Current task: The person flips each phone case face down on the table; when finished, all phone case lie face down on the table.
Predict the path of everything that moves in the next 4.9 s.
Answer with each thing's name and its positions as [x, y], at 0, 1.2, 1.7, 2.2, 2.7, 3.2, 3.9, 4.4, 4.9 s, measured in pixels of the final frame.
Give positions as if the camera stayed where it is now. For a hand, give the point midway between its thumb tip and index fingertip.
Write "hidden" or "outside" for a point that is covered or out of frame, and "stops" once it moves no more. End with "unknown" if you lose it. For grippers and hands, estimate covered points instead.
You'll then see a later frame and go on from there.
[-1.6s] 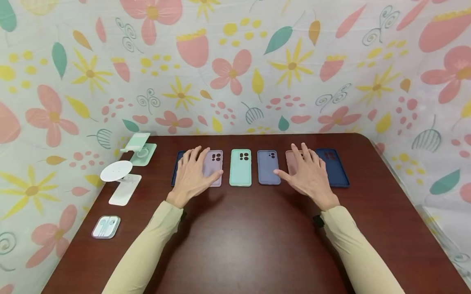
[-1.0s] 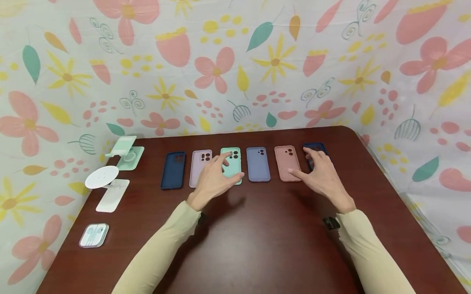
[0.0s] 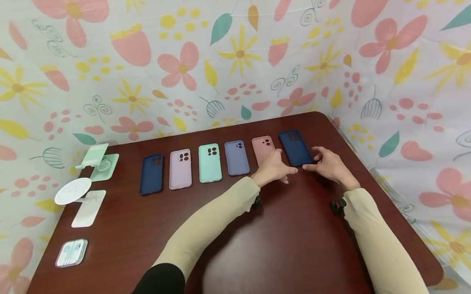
left hand: [298, 163] [299, 158] [310, 160] [314, 157] [311, 154] [302, 148] [303, 152] [306, 159] [307, 164]

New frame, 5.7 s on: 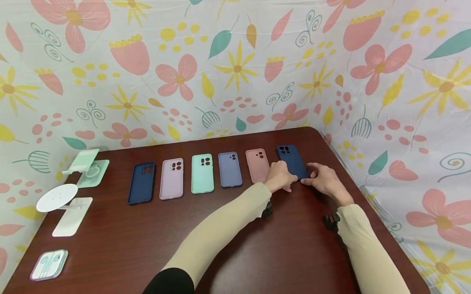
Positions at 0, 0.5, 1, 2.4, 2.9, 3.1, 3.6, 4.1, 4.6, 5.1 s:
left hand: [301, 179] [291, 171] [270, 177] [261, 176] [269, 180] [273, 177] [276, 175] [273, 173] [265, 163] [263, 164]
right hand: [312, 172] [302, 170] [285, 172] [274, 173] [276, 171] [276, 170] [276, 169] [273, 170] [268, 176] [270, 175]

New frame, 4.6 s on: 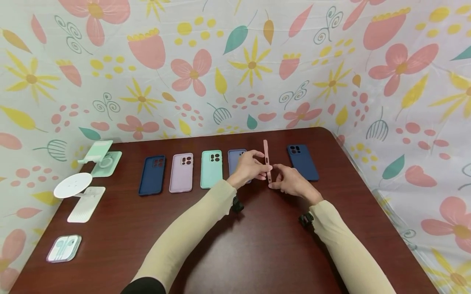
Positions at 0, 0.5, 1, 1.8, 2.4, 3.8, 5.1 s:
left hand: [276, 162] [273, 163] [273, 164] [276, 175] [277, 179] [244, 180] [249, 177]
right hand: [278, 176] [280, 175] [284, 175] [289, 173] [290, 173] [259, 176] [259, 172]

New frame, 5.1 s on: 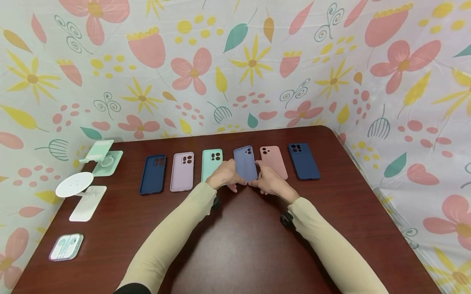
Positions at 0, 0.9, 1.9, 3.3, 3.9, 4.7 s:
left hand: [250, 176] [258, 170] [251, 166] [242, 164] [246, 172] [249, 180]

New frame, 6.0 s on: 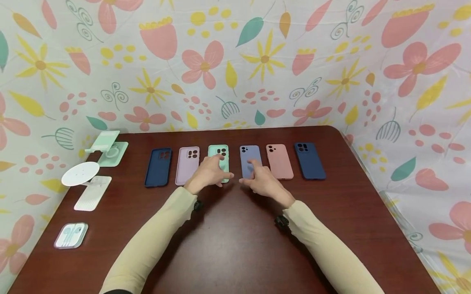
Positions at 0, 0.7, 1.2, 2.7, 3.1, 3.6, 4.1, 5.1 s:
left hand: [236, 166] [218, 165] [220, 171] [228, 170] [231, 168] [233, 165] [227, 164] [216, 163]
right hand: [251, 170] [236, 173] [232, 175] [235, 170] [235, 168] [232, 169] [229, 171] [228, 173]

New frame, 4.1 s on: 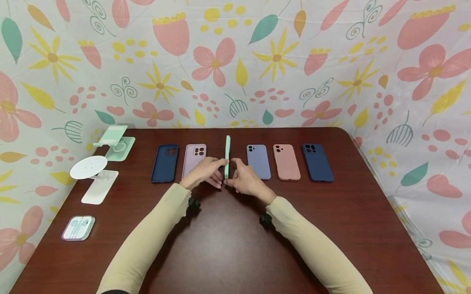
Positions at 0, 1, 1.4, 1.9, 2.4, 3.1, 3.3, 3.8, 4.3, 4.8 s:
left hand: [235, 163] [223, 162] [225, 165] [227, 169] [229, 170] [229, 172] [229, 171] [229, 172] [228, 169] [217, 169]

